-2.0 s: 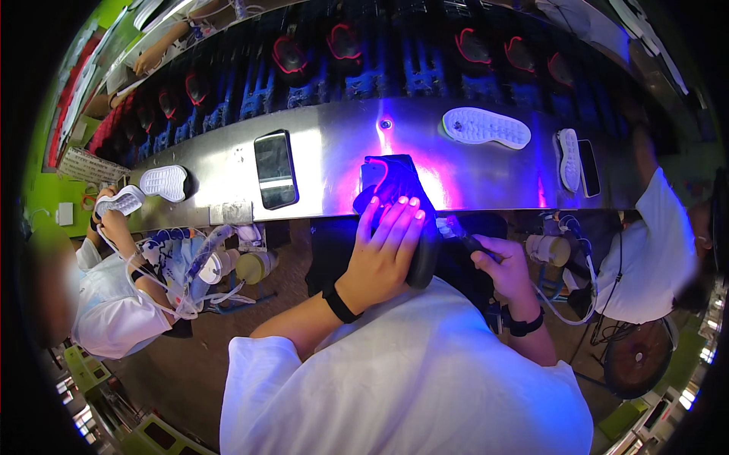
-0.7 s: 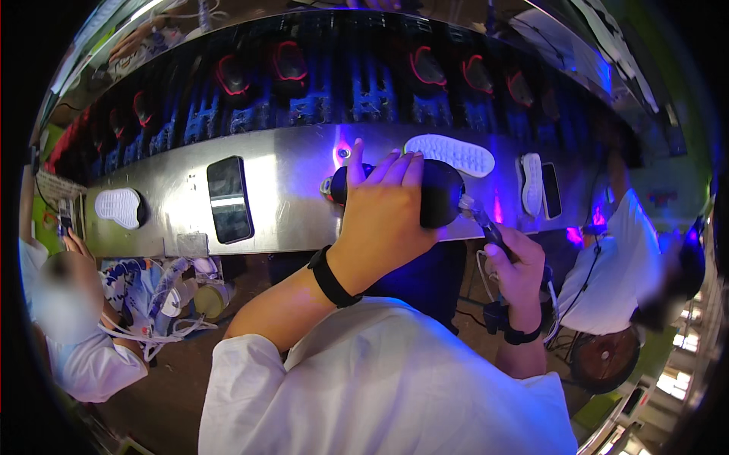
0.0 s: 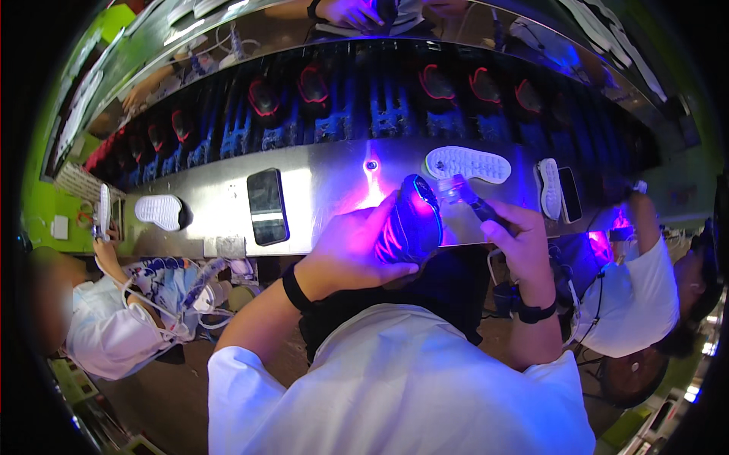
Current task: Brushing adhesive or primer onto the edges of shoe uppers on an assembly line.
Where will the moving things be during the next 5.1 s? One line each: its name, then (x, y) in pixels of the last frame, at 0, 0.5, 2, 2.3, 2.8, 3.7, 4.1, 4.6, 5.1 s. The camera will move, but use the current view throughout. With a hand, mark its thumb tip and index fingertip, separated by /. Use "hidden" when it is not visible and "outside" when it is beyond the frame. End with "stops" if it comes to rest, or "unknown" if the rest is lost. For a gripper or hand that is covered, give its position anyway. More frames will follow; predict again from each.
adhesive brush with feed tube: (478, 205) (496, 230) (501, 273) (506, 241) (477, 214) (462, 245) (500, 189) (502, 191) (494, 191)
black shoe upper with red trim: (410, 225) (437, 247) (419, 241) (420, 240) (404, 230) (401, 195) (355, 115) (356, 92) (325, 89)
black shoe upper with red trim: (485, 85) (485, 85) (485, 85) (485, 85) (485, 85) (485, 85) (485, 85) (485, 85) (456, 78)
left hand: (412, 269)/(406, 192) (455, 286)/(449, 230) (406, 206)/(415, 220) (390, 205)/(417, 218) (373, 226)/(420, 252) (395, 177)/(395, 160) (357, 85)/(353, 94) (398, 55)/(391, 51) (424, 90)/(410, 89)
right hand: (483, 223)/(480, 197) (500, 248)/(495, 227) (502, 288)/(502, 268) (521, 260)/(518, 234) (488, 231)/(481, 205) (470, 256)/(469, 236) (498, 212)/(499, 195) (495, 214)/(500, 196) (489, 212)/(492, 195)

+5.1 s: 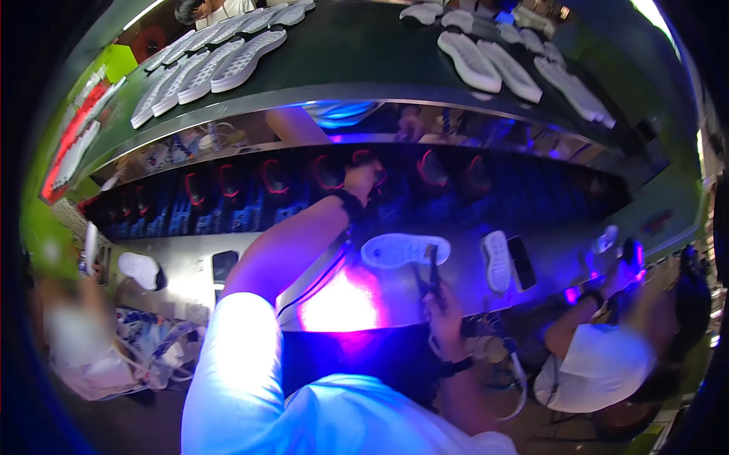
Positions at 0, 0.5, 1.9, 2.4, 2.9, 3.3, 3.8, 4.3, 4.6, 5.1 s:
adhesive brush with feed tube: (434, 273) (445, 271) (380, 337) (384, 347) (398, 350) (411, 355) (430, 351) (434, 296) (418, 289) (418, 286)
black shoe upper with red trim: (367, 166) (354, 301) (321, 335) (322, 336) (332, 335) (340, 333) (360, 317) (337, 279) (336, 273) (359, 309)
left hand: (367, 172)/(355, 172) (334, 321)/(342, 284) (330, 366)/(329, 348) (327, 366)/(333, 345) (346, 362)/(345, 332) (363, 352)/(357, 316) (389, 334)/(371, 287) (378, 299)/(353, 243) (341, 295)/(336, 240) (369, 353)/(370, 284)
right hand: (428, 295)/(433, 277) (438, 296)/(443, 275) (383, 351)/(382, 337) (386, 361)/(386, 346) (402, 363)/(399, 347) (412, 369)/(409, 353) (425, 368)/(430, 350) (431, 317)/(435, 296) (412, 306)/(415, 288) (422, 304)/(419, 284)

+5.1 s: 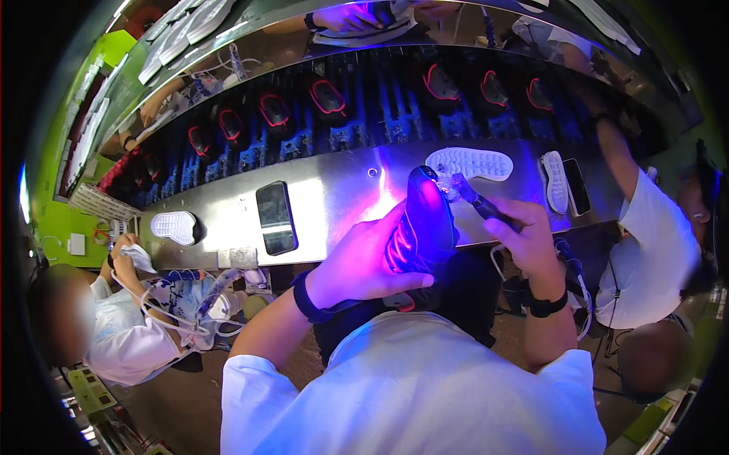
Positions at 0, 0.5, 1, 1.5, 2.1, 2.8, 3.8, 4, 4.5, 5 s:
adhesive brush with feed tube: (478, 202) (493, 228) (478, 243) (487, 263) (522, 264) (493, 233) (518, 229) (509, 226) (475, 208) (486, 209)
black shoe upper with red trim: (421, 227) (431, 254) (424, 257) (408, 236) (426, 240) (398, 231) (432, 237) (431, 237) (411, 251) (377, 200)
left hand: (429, 283)/(427, 200) (446, 265)/(444, 233) (423, 241)/(430, 229) (405, 216)/(407, 203) (406, 209)/(421, 217) (363, 200)/(383, 206) (397, 235)/(446, 262) (409, 241)/(453, 263) (380, 208)/(411, 211) (368, 172)/(373, 160)
right hand: (484, 224)/(479, 201) (497, 247)/(493, 226) (484, 263)/(480, 247) (493, 279)/(486, 263) (528, 280)/(527, 261) (504, 253)/(500, 228) (525, 243)/(522, 218) (514, 238)/(509, 213) (473, 224)/(472, 200) (487, 227)/(489, 209)

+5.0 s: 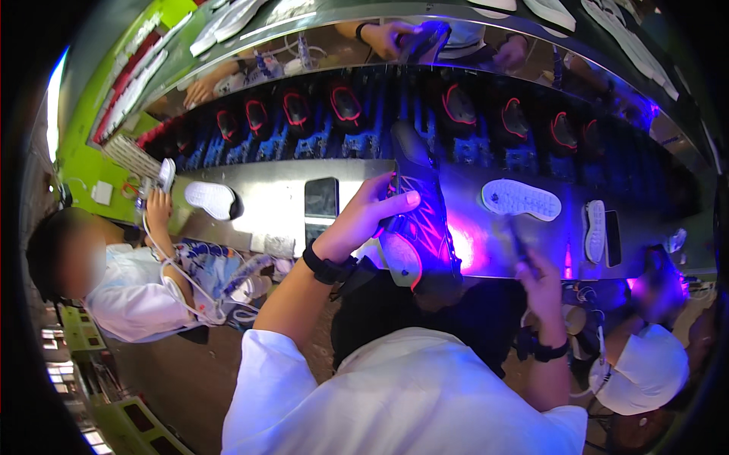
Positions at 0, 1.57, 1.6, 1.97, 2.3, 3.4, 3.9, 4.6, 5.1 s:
adhesive brush with feed tube: (519, 247) (538, 224) (539, 227) (554, 253) (554, 266) (482, 261) (490, 288) (506, 300) (511, 312)
black shoe upper with red trim: (419, 222) (375, 107) stops
black shoe upper with red trim: (515, 118) (472, 237) (470, 248) (448, 237) (454, 242) hidden (436, 279) (469, 279) (479, 273)
left hand: (417, 196)/(422, 182) (403, 250)/(418, 211) (401, 263)/(415, 221) (468, 270)/(482, 233) (461, 262)/(483, 222) unknown
right hand: (517, 265)/(522, 247) (531, 248)/(537, 230) (532, 248)/(538, 229) (546, 273)/(551, 253) (546, 284)/(550, 267) (484, 273)/(486, 262) (493, 302)/(493, 288) (507, 314)/(503, 302) (508, 327)/(505, 314)

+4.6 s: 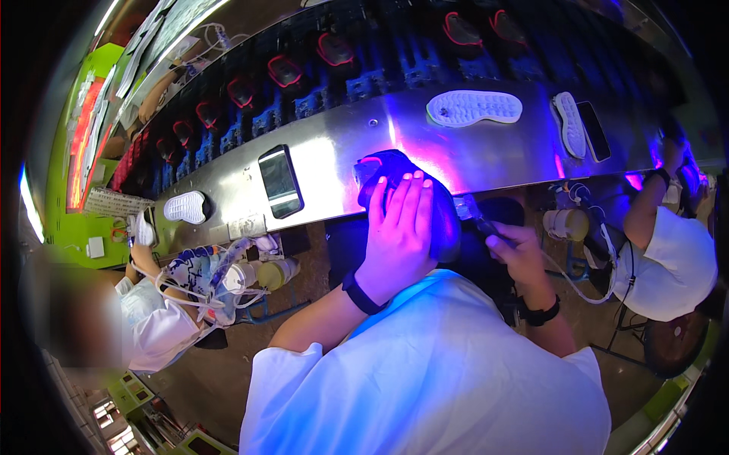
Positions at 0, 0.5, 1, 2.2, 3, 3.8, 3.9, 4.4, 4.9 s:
adhesive brush with feed tube: (482, 223) (488, 235) (512, 189) (480, 145) (475, 169) (521, 218) (522, 213) (507, 167) (473, 157)
black shoe upper with red trim: (410, 202) (415, 193) (420, 158) (419, 173) (424, 200) (425, 179) (424, 180) (409, 189) (400, 189)
left hand: (432, 232)/(426, 181) (446, 209)/(423, 163) (461, 180)/(422, 120) (429, 234)/(417, 150) (431, 201)/(430, 180) (422, 164)/(420, 148) (415, 160)/(419, 153) (369, 162)/(401, 162) (368, 188)/(419, 208)
right hand: (486, 239)/(480, 226) (489, 253)/(484, 238) (513, 215)/(518, 194) (486, 164)/(482, 141) (486, 190)/(483, 173) (525, 234)/(525, 213) (525, 229)/(524, 210) (522, 189)/(515, 159) (478, 174)/(467, 145)

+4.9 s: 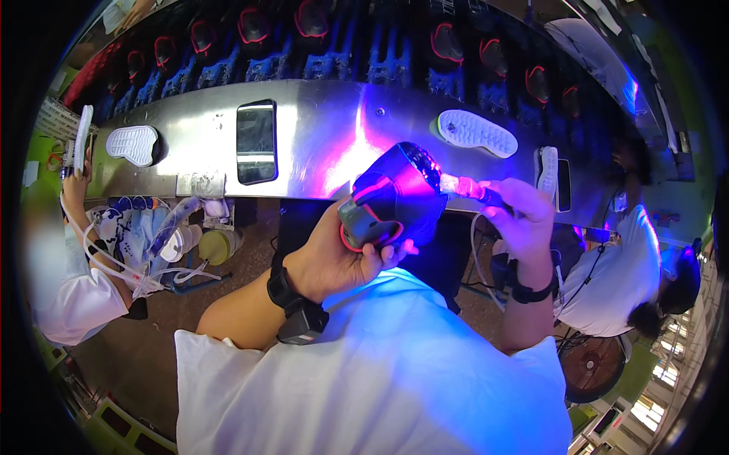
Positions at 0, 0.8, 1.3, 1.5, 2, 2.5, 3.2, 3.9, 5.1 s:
adhesive brush with feed tube: (482, 193) (494, 210) (504, 229) (488, 231) (482, 254) (499, 180) (514, 176) (500, 169) (500, 172)
black shoe upper with red trim: (395, 199) (438, 154) (429, 193) (411, 187) (398, 172) (430, 148) (466, 169) (356, 28) (356, 28)
black shoe upper with red trim: (492, 57) (492, 57) (492, 57) (492, 57) (492, 57) (492, 57) (492, 57) (492, 57) (426, 167)
left hand: (358, 186)/(412, 225) (408, 183)/(418, 114) (400, 191)/(441, 209) (389, 195)/(428, 212) (389, 193)/(426, 206) (412, 172)/(447, 188) (453, 197)/(485, 212) (365, 6)/outside (384, 200)/(396, 163)
right hand: (479, 211)/(481, 181) (490, 229)/(492, 207) (509, 252)/(516, 224) (497, 255)/(502, 224) (478, 269)/(481, 244) (495, 199)/(501, 178) (516, 200)/(524, 175) (490, 185)/(496, 175) (493, 188)/(494, 175)

